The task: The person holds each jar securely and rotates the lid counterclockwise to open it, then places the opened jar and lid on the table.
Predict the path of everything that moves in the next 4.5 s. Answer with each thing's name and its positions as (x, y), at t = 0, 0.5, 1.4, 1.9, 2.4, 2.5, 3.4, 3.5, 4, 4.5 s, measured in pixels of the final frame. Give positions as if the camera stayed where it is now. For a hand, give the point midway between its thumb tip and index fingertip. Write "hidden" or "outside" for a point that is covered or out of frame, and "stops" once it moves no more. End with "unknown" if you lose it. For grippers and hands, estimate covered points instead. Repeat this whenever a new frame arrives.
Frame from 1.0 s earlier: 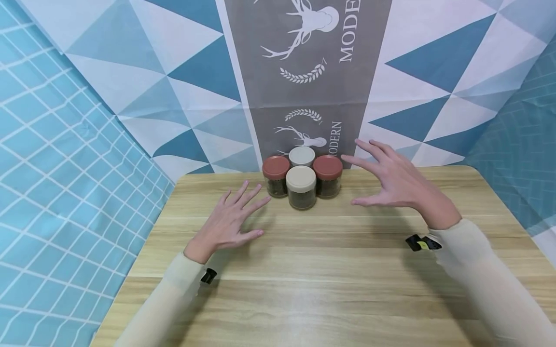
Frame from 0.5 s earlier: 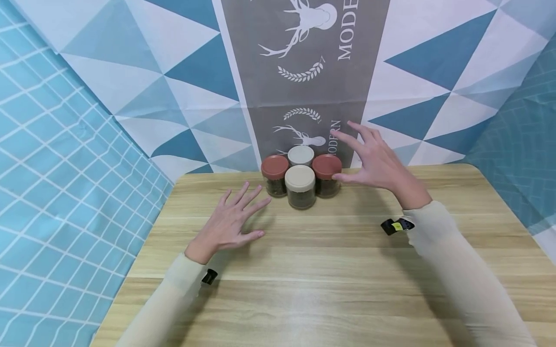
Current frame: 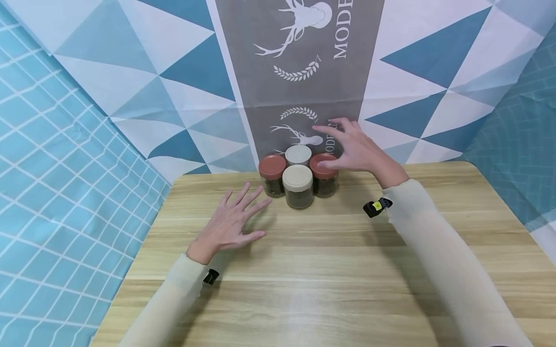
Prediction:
clear spice jar: (325, 183) (325, 183) (324, 185) (325, 186) (325, 187) (325, 187) (330, 169) (330, 169) (331, 169) (329, 164)
red jar lid: (324, 164) (324, 164) (321, 166) (321, 169) (322, 169) (323, 169) (330, 153) (332, 153) (339, 155) (345, 158)
right hand: (312, 146) (310, 159) (310, 172) (311, 175) (311, 175) (312, 174) (321, 158) (322, 159) (327, 159) (331, 159)

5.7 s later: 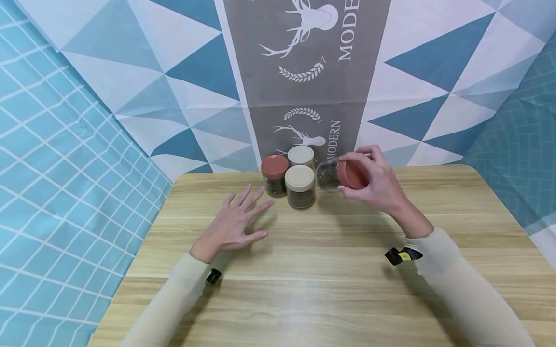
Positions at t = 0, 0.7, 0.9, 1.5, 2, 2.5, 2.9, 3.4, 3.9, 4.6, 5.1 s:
clear spice jar: (332, 174) (323, 190) (320, 194) (315, 208) (315, 209) (313, 209) (312, 210) (311, 210) (310, 212) stops
red jar lid: (353, 174) (347, 189) (345, 194) (341, 208) (341, 209) (339, 210) (338, 210) (336, 210) (336, 212) (332, 213) (330, 213)
left hand: (265, 218) (264, 219) (264, 219) (264, 218) (259, 205) (252, 194) (254, 194) (274, 207) (291, 215) (310, 220) (315, 216)
right hand: (338, 173) (330, 189) (328, 196) (323, 211) (324, 212) (322, 213) (321, 213) (320, 214) (320, 215) (314, 217) (313, 218)

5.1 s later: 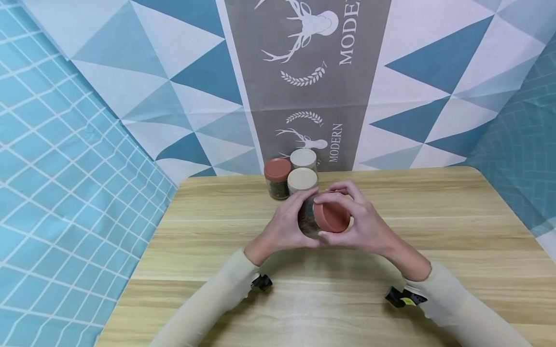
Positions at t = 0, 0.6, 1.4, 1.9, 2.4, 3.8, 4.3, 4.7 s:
right hand: (315, 220) (312, 220) (319, 206) (314, 216) (314, 216) (321, 209) (315, 211) (314, 215)

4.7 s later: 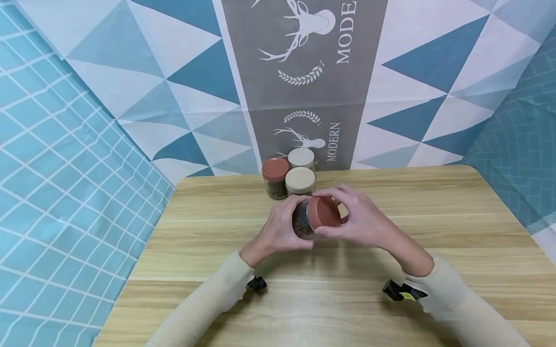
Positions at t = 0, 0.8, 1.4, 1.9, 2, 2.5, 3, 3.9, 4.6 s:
right hand: (312, 215) (312, 222) (313, 226) (315, 220) (314, 217) (317, 203) (310, 212) (310, 221) (313, 230)

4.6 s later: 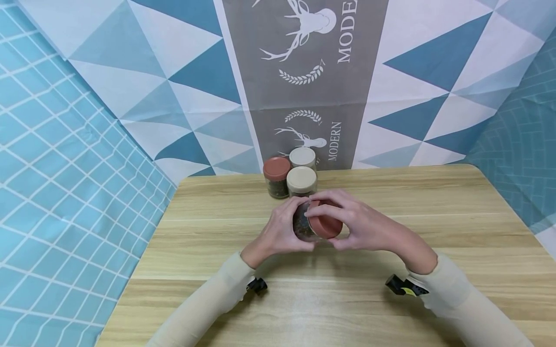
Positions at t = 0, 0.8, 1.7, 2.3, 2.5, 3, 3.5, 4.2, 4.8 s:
right hand: (314, 230) (314, 218) (313, 216) (314, 222) (315, 227) (317, 230) (316, 223) (314, 214) (312, 220)

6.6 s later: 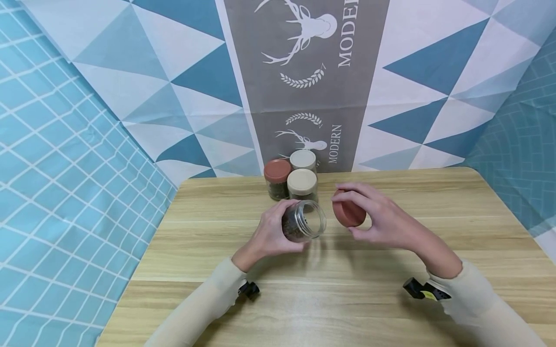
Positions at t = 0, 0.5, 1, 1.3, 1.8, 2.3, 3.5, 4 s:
red jar lid: (349, 209) (354, 209) (348, 215) (346, 219) (345, 223) stops
right hand: (339, 215) (343, 213) (339, 218) (337, 223) (336, 227) (335, 231) (338, 224) (339, 224)

